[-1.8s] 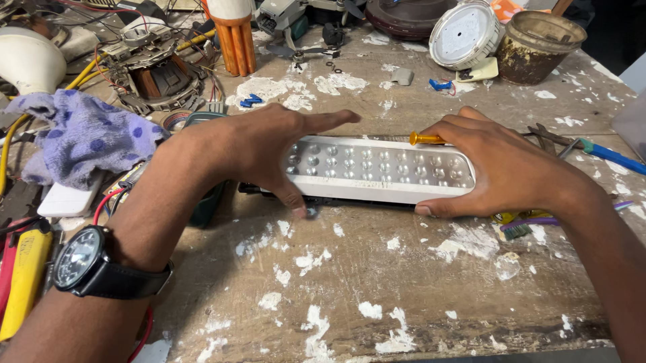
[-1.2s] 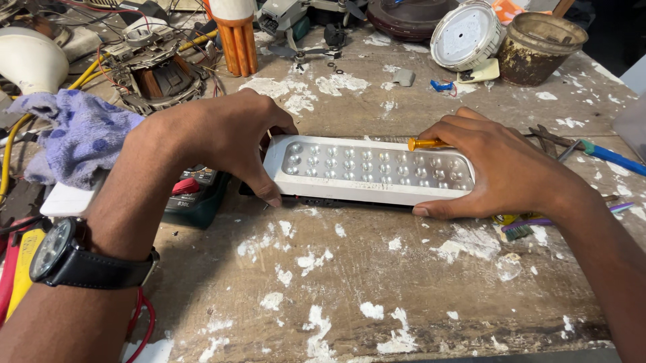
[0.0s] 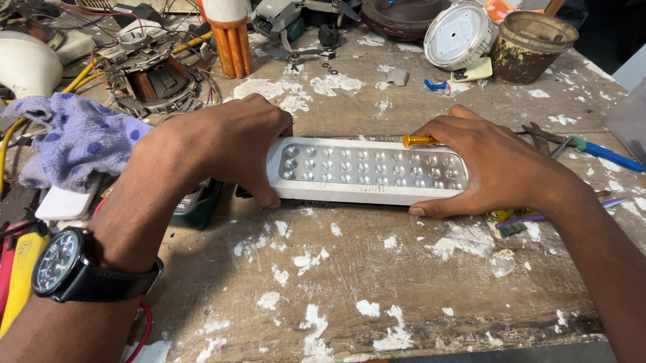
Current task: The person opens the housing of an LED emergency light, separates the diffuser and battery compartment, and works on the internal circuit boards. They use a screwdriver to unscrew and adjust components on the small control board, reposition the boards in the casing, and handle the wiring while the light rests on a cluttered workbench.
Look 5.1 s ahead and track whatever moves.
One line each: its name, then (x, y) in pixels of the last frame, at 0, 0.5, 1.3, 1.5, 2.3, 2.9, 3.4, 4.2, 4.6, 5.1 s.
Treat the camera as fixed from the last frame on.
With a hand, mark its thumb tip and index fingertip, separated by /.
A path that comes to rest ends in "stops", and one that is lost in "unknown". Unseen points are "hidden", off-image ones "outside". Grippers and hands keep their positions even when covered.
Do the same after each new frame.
white LED diffuser cover: (373, 170) (373, 167) (372, 168) (372, 170) (375, 162) (379, 135) (381, 116) (399, 100) (367, 127) (325, 164)
black lamp base with battery and circuit board: (358, 205) (361, 203) (361, 202) (363, 204) (365, 199) (371, 161) (371, 151) (378, 130) (380, 130) (379, 122)
small orange screwdriver: (421, 140) (461, 136) (461, 142) (458, 145) (457, 128) (447, 127) (457, 107) (479, 103) (482, 69) (374, 177)
left hand: (265, 203)/(266, 148) (272, 208)/(271, 154) (270, 206)/(269, 152) (272, 207)/(271, 150) (269, 203)/(277, 156) (290, 147)/(283, 126) (276, 109)/(277, 150) (290, 102)/(296, 144) (294, 101)/(299, 144) (295, 111)/(326, 102)
right hand: (415, 221)/(419, 140) (450, 210)/(443, 128) (451, 208)/(440, 139) (456, 218)/(434, 142) (449, 202)/(437, 131) (445, 194)/(436, 133) (440, 173)/(440, 106) (456, 126)/(461, 105) (474, 93)/(474, 79) (343, 180)/(355, 159)

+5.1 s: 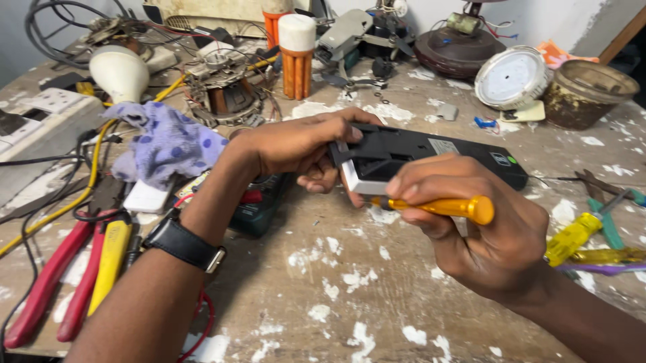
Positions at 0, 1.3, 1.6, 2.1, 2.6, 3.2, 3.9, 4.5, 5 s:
white LED diffuser cover: (371, 187) (445, 147) (446, 147) (449, 146) (447, 147) (447, 147) (467, 147) (453, 147) (453, 146)
black lamp base with battery and circuit board: (429, 153) (439, 167) (441, 166) (441, 165) (437, 160) (440, 169) (464, 172) (448, 169) (445, 167)
small orange screwdriver: (434, 207) (417, 200) (418, 201) (416, 201) (402, 193) (388, 195) (385, 196) (394, 195) (402, 195)
left hand: (352, 136)/(378, 129) (361, 172)/(394, 139) (361, 171)/(392, 139) (360, 172)/(391, 139) (361, 172)/(389, 141) (359, 171)/(384, 142) stops
right hand: (403, 206)/(417, 188) (392, 201)/(404, 186) (392, 202)/(404, 188) (387, 203)/(400, 187) (388, 201)/(424, 165) (381, 213)/(392, 194) (387, 206)/(378, 183) (381, 217)/(370, 194) (378, 224)/(363, 204)

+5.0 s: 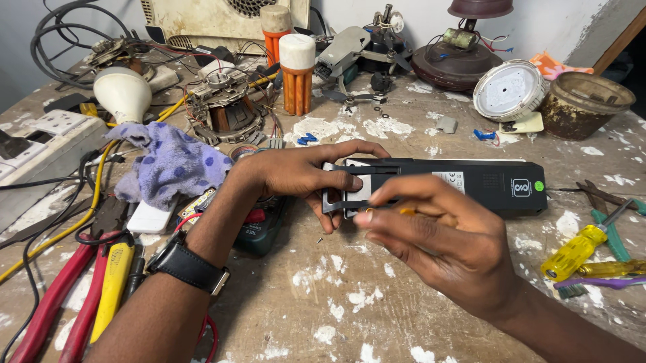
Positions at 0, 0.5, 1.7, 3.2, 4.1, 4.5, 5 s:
white LED diffuser cover: (454, 159) (453, 160) (451, 160) (427, 161) (423, 191) (435, 212) (433, 217)
black lamp base with battery and circuit board: (447, 180) (446, 180) (447, 180) (432, 195) (420, 215) (413, 244) (404, 251)
small orange screwdriver: (406, 211) (391, 210) (406, 203) (474, 141) (445, 155) (446, 169) (440, 173)
left hand: (359, 184)/(384, 156) (359, 184)/(384, 155) (355, 187)/(383, 158) (355, 196)/(391, 157) (358, 197)/(356, 178) (337, 239)/(355, 186) (333, 252)/(338, 192)
right hand: (382, 240)/(367, 221) (380, 240)/(368, 221) (396, 221)/(365, 204) (450, 248)/(446, 156) (433, 238)/(437, 174) (436, 261)/(427, 181) (423, 272)/(426, 180)

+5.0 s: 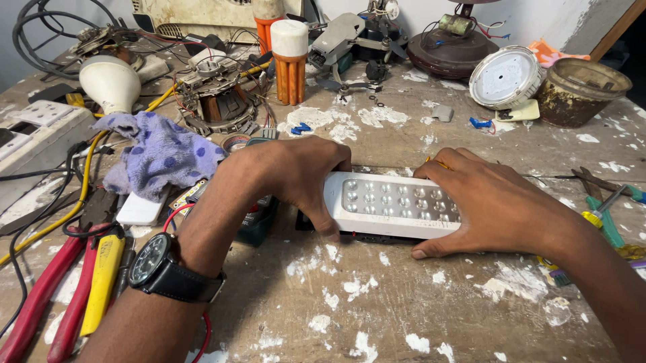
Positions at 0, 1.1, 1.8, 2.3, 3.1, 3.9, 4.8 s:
white LED diffuser cover: (429, 207) (435, 201) (444, 164) (418, 149) (404, 154) (404, 161) (403, 169)
black lamp base with battery and circuit board: (399, 239) (427, 223) stops
small orange screwdriver: (436, 162) hidden (538, 162) (546, 169) (542, 183) (500, 143) (494, 149)
left hand: (328, 243)/(333, 182) (345, 223)/(342, 168) (347, 146)/(343, 163) (324, 97)/(330, 141) (326, 137)/(316, 148) (320, 181)/(324, 169) (314, 185)/(322, 179)
right hand: (418, 261)/(422, 170) (427, 250)/(433, 169) (508, 203)/(490, 160) (497, 127)/(502, 165) (473, 136)/(475, 155) (469, 144)/(472, 139) (464, 152)/(472, 133)

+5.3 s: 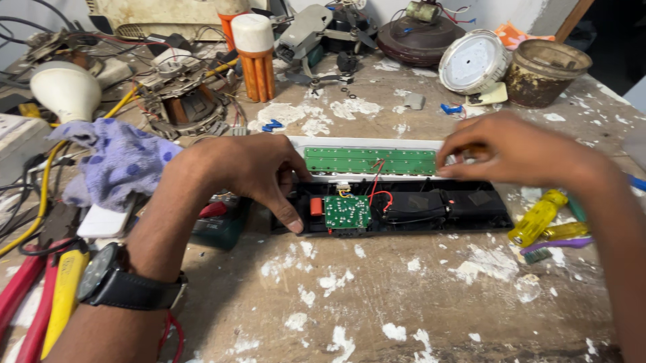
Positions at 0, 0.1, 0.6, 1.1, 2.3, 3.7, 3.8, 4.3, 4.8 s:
black lamp base with battery and circuit board: (396, 209) (394, 208) (375, 209) (379, 208) (379, 149) (366, 144) stops
small orange screwdriver: (468, 152) (515, 147) (497, 166) (488, 172) (492, 140) (521, 207) (517, 217) (502, 220) (496, 195)
tiny metal screw: hidden hidden hidden hidden hidden hidden hidden (499, 247) (481, 217)
left hand: (296, 235)/(303, 183) (296, 236)/(299, 187) (283, 240)/(297, 186) (291, 243)/(293, 193) (295, 145)/(298, 130) (294, 142)/(278, 144) stops
right hand: (441, 182)/(441, 165) (479, 176)/(479, 165) (474, 187)/(478, 185) (488, 240)/(476, 181) (474, 162)/(457, 137) (524, 245)/(516, 233) (519, 255)/(505, 241) (514, 260)/(498, 245) (486, 236)/(479, 219)

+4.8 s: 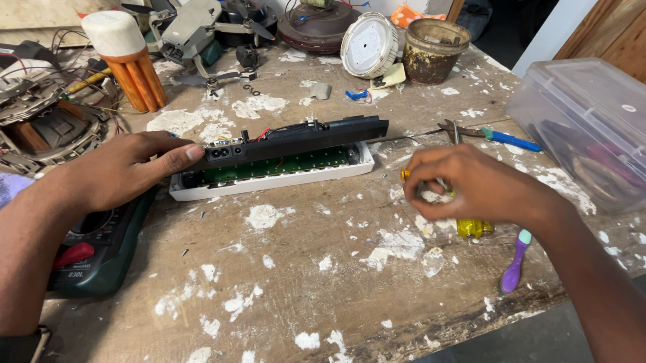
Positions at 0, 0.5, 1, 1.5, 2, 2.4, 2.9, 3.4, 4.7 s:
black lamp base with battery and circuit board: (285, 140) (284, 140) (284, 139) (285, 139) (281, 159) (295, 151) stops
small orange screwdriver: (407, 174) (410, 153) (409, 151) (408, 153) (405, 135) (414, 122) (413, 112) (419, 108) (446, 155)
small grey plastic piece: (320, 90) (320, 90) (320, 90) (320, 90) (320, 90) (320, 90) (320, 90) (321, 103) (424, 163)
tiny metal screw: (401, 197) (385, 174) (384, 173) (384, 172) (403, 161) (407, 149) (404, 139) hidden hidden
left hand: (197, 153)/(184, 154) (200, 149)/(182, 151) (200, 150)/(181, 150) (201, 150)/(184, 151) (211, 200)/(198, 148) (210, 149)/(189, 117) (313, 101)/(306, 86) (323, 109)/(305, 85) (398, 164)/(389, 173)
right hand: (404, 215)/(396, 200) (399, 182)/(393, 172) (395, 179)/(388, 169) (396, 179)/(390, 170) (412, 161)/(411, 160) (417, 151)/(417, 144) (410, 142)/(414, 131) (410, 136)/(418, 132) (442, 184)/(444, 181)

